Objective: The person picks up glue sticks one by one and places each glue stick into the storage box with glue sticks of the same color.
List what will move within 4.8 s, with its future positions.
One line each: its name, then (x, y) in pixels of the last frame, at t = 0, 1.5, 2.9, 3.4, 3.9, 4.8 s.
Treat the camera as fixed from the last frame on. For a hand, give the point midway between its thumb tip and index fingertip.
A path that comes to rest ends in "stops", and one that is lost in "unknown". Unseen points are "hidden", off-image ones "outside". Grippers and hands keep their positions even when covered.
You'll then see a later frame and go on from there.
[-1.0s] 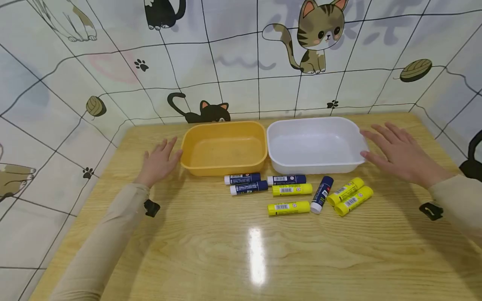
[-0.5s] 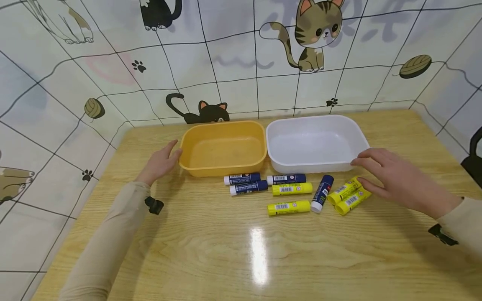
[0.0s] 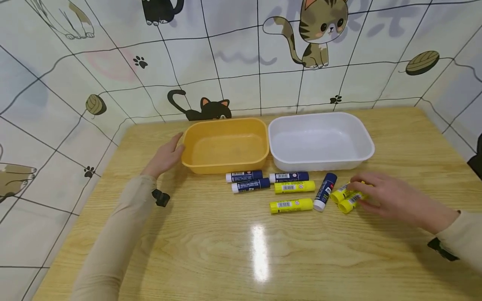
yellow glue stick: (352, 201) (350, 186) (333, 151) (319, 149) (323, 148) hidden
right hand: (356, 199) (356, 185) (341, 150) (325, 146) (326, 147) (328, 160)

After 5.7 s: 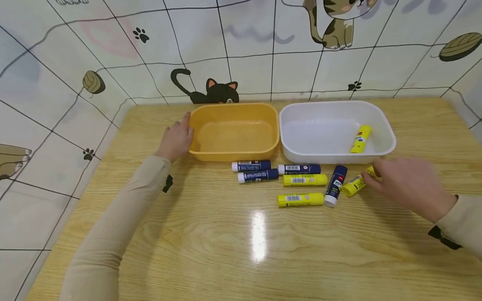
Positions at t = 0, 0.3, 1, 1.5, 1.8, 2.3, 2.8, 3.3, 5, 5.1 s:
yellow glue stick: (357, 182) (360, 180) (360, 187) (355, 187) (351, 179) (355, 158) (356, 131) (349, 121) (360, 141) (360, 141)
right hand: (377, 179) (371, 177) (364, 190) (357, 190) (352, 182) (356, 161) (356, 130) (351, 125) unknown

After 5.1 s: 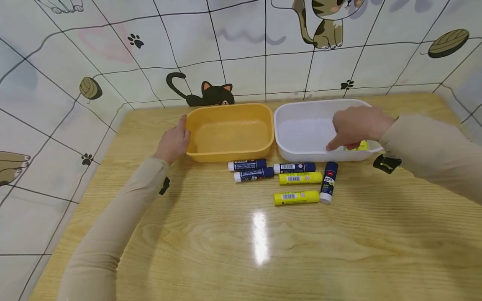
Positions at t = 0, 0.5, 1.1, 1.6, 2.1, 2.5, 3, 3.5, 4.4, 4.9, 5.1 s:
dark blue glue stick: (328, 182) (328, 182) (328, 182) (330, 184) (330, 185) (332, 184) (332, 184) (326, 187) (297, 187) (289, 186) (288, 188)
right hand: (340, 148) (333, 176) (329, 171) (336, 188) (333, 190) (334, 190) (334, 190) (329, 193) (302, 192) (294, 190) (292, 192)

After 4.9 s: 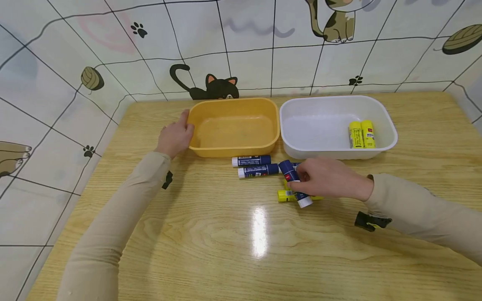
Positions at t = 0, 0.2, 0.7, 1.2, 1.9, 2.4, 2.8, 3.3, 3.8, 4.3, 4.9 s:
dark blue glue stick: (295, 184) (293, 186) (286, 176) (272, 154) (254, 134) (242, 121) (243, 118) (251, 118) (259, 124) (273, 127) (273, 127)
right hand: (300, 188) (298, 190) (291, 181) (276, 160) (260, 139) (251, 124) (245, 122) (250, 121) (255, 118) (253, 121) (254, 132)

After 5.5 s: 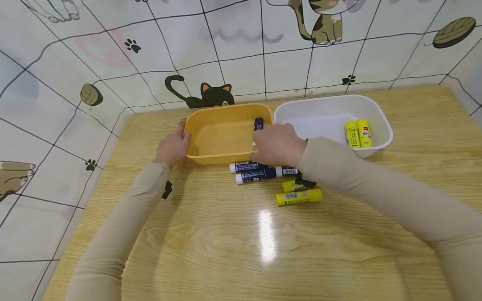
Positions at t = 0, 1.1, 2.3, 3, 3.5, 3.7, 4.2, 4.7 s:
yellow glue stick: (299, 197) (299, 197) (291, 198) (290, 198) (292, 179) (295, 173) (301, 158) (314, 143)
right hand: (262, 156) (304, 191) (301, 198) (300, 200) (303, 187) (305, 181) (310, 165) (321, 146)

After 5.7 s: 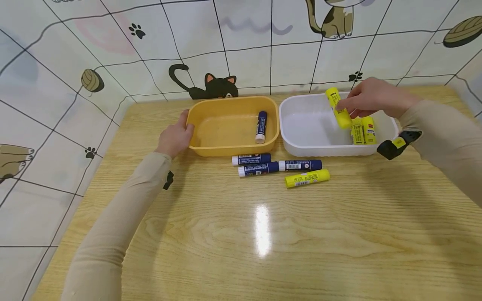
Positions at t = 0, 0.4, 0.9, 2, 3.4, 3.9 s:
yellow glue stick: (338, 108) (342, 111) (342, 127) (335, 132) stops
right hand: (344, 107) (346, 113) (343, 128) unknown

